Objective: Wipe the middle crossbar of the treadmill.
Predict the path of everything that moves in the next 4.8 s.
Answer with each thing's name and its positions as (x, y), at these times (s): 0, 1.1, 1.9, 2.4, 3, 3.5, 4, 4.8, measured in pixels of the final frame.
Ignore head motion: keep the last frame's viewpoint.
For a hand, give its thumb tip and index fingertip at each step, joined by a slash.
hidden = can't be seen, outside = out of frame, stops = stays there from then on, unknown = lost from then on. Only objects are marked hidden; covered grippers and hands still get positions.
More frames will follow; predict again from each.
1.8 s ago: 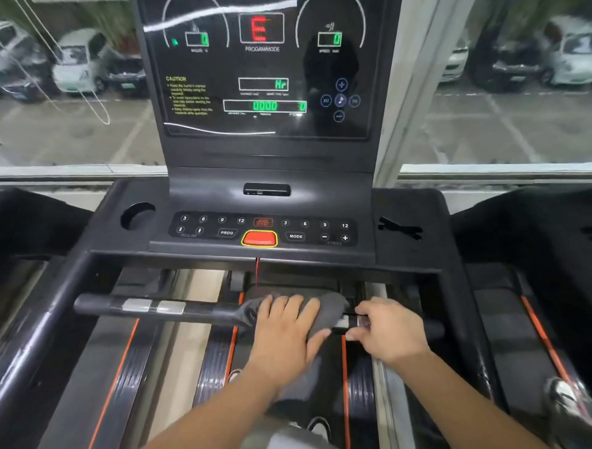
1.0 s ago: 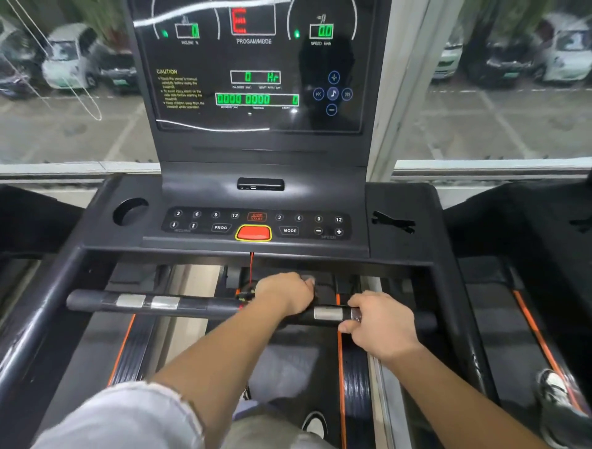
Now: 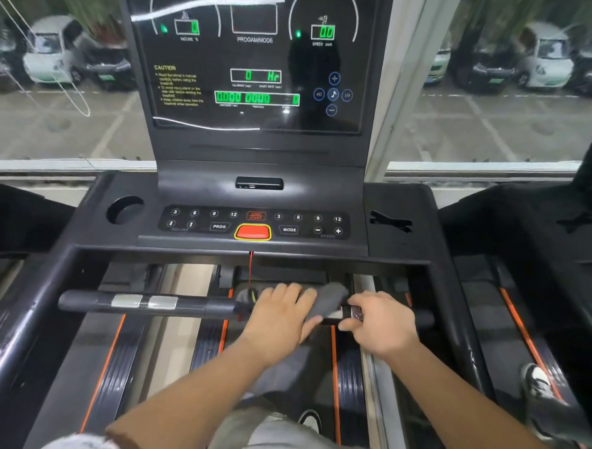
gray and green cleaning cloth: (324, 299) (346, 303) (402, 323) (408, 325) (426, 316) (419, 327) (422, 309) (330, 317)
left hand: (314, 313)/(304, 294) (343, 315)/(331, 292) (377, 354)/(400, 317) (389, 342)/(404, 307) (423, 319)/(412, 293) (395, 349)/(405, 318) (403, 332)/(403, 303) (318, 331)/(321, 303)
right hand: (341, 313)/(345, 295) (433, 328)/(474, 301) (436, 325)/(465, 311) (440, 326)/(469, 313) (439, 324)/(469, 308) (446, 331)/(475, 299) (440, 327)/(469, 307) (428, 323)/(464, 284)

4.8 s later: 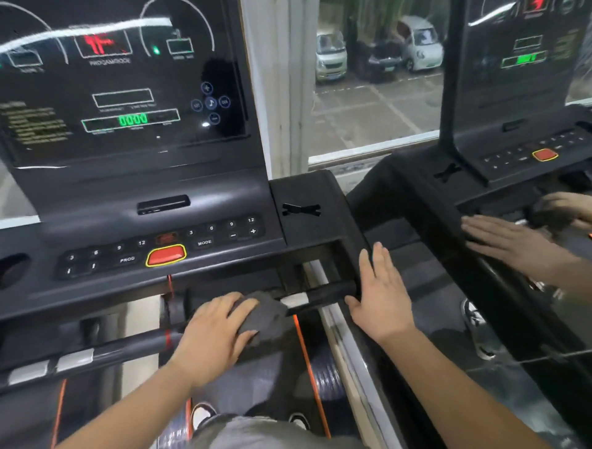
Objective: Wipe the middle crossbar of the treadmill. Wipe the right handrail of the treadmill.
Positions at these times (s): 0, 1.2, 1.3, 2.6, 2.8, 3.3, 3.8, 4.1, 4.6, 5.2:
gray and green cleaning cloth: (262, 315) (247, 317) (222, 331) (333, 274) (337, 288) (233, 375) (244, 347) (175, 365) (268, 314) (306, 274)
left hand: (252, 332)/(250, 304) (231, 349)/(230, 314) (199, 362)/(201, 326) (320, 261)/(309, 265) (324, 296)/(316, 285) (201, 348)/(211, 367) (224, 340)/(232, 340) (148, 366)/(156, 368) (271, 327)/(277, 305) (283, 268)/(293, 258)
right hand: (348, 291)/(367, 247) (325, 301)/(331, 289) (325, 302)/(331, 289) (367, 285)/(385, 266) (367, 288)/(380, 271) (287, 300)/(278, 299) (274, 310)/(271, 302) (262, 305)/(256, 306) (287, 291)/(292, 305) (324, 238)/(317, 239)

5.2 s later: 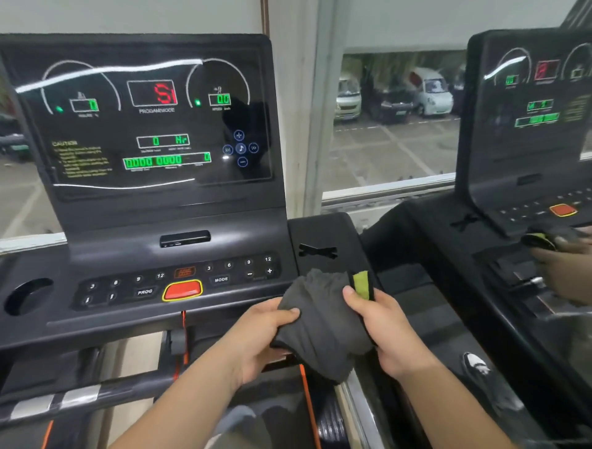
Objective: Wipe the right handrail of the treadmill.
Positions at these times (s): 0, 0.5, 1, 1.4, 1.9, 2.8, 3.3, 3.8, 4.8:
gray and green cleaning cloth: (324, 322) (319, 254) (324, 242) (322, 218) (323, 243) (323, 226) (324, 251) (327, 225) (332, 253)
left hand: (300, 314)/(310, 303) (300, 259)/(299, 254) (299, 269)/(303, 253) (302, 271)/(298, 233) (298, 280)/(295, 228) stops
right hand: (344, 287)/(336, 286) (331, 260)/(340, 226) (311, 262)/(317, 242) (306, 221)/(309, 205) (320, 269)/(316, 252) (308, 247)/(309, 227) (317, 283)/(315, 263) (311, 243)/(312, 226) (327, 276)/(335, 264)

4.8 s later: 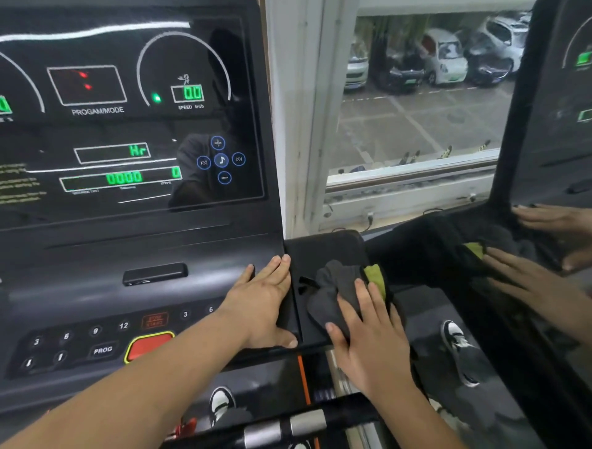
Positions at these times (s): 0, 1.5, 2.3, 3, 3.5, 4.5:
gray and green cleaning cloth: (339, 292) (345, 285) (348, 290) (368, 325) (352, 239) (363, 293)
left hand: (296, 339)/(293, 261) (296, 340)/(292, 264) (307, 338)/(314, 270) (377, 359)/(362, 299) (345, 240)/(334, 218) (345, 295)/(352, 270)
right hand: (334, 326)/(344, 304) (334, 308)/(338, 287) (337, 313)/(333, 302) (368, 290)/(376, 294) (381, 293)/(381, 294) (378, 304)/(375, 300)

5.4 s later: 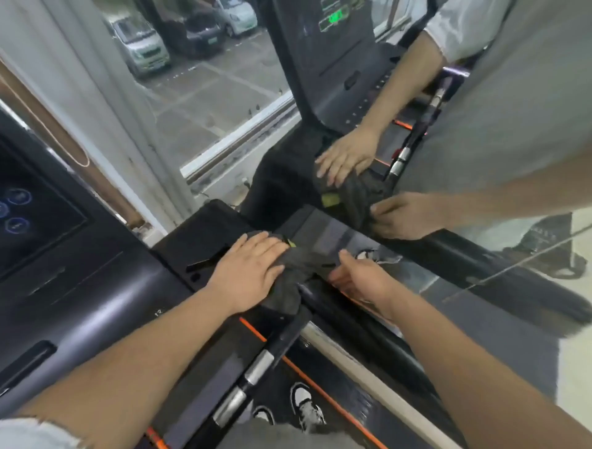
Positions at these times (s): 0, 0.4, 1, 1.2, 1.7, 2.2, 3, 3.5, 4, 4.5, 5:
gray and green cleaning cloth: (291, 275) (348, 317) (344, 326) (428, 372) (455, 412) (486, 430) (472, 411) (439, 385) (463, 413) (422, 376) (383, 340)
left hand: (280, 269)/(281, 252) (329, 315)/(336, 298) (351, 303)/(340, 281) (423, 376)/(413, 346) (452, 397)/(447, 367) (500, 414)/(480, 373) (472, 402)/(457, 379) (441, 367)/(436, 336) (448, 399)/(457, 372) (410, 380)/(420, 356) (375, 338)/(379, 316)
right hand: (338, 249)/(330, 282) (381, 329)/(392, 344) outside/(438, 369) outside/(458, 388) outside/(501, 412) outside outside outside (518, 431)/(488, 391) (416, 403)/(428, 380) (418, 409)/(425, 372)

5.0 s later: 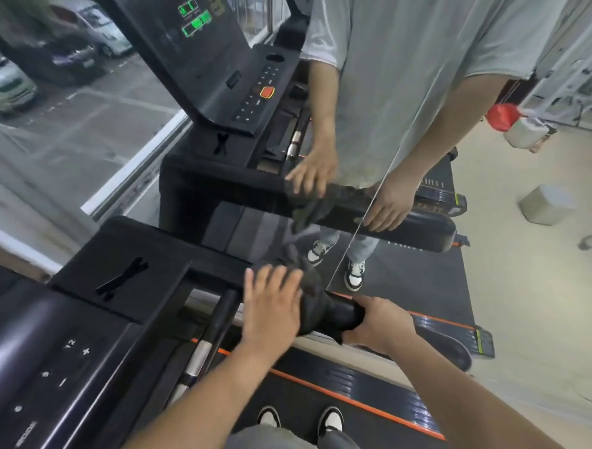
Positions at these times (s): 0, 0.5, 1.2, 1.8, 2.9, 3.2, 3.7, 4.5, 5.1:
gray and green cleaning cloth: (303, 292) (261, 269) (288, 274) (294, 295) (378, 332) (355, 324) (454, 344) (442, 351) (479, 354)
left hand: (296, 292)/(296, 273) (252, 267)/(248, 250) (301, 284)/(280, 266) (285, 283)/(256, 318) (389, 322)/(337, 341) (369, 307)/(328, 337) (474, 370)/(442, 338) (436, 360)/(423, 334) (474, 377)/(468, 355)
right hand: (342, 335)/(345, 306) (344, 333)/(348, 312) (379, 305)/(387, 319) (357, 284)/(362, 308) (444, 311)/(439, 335) (475, 321)/(450, 339) (476, 346)/(465, 352) (494, 340)/(502, 358) (490, 326)/(484, 341)

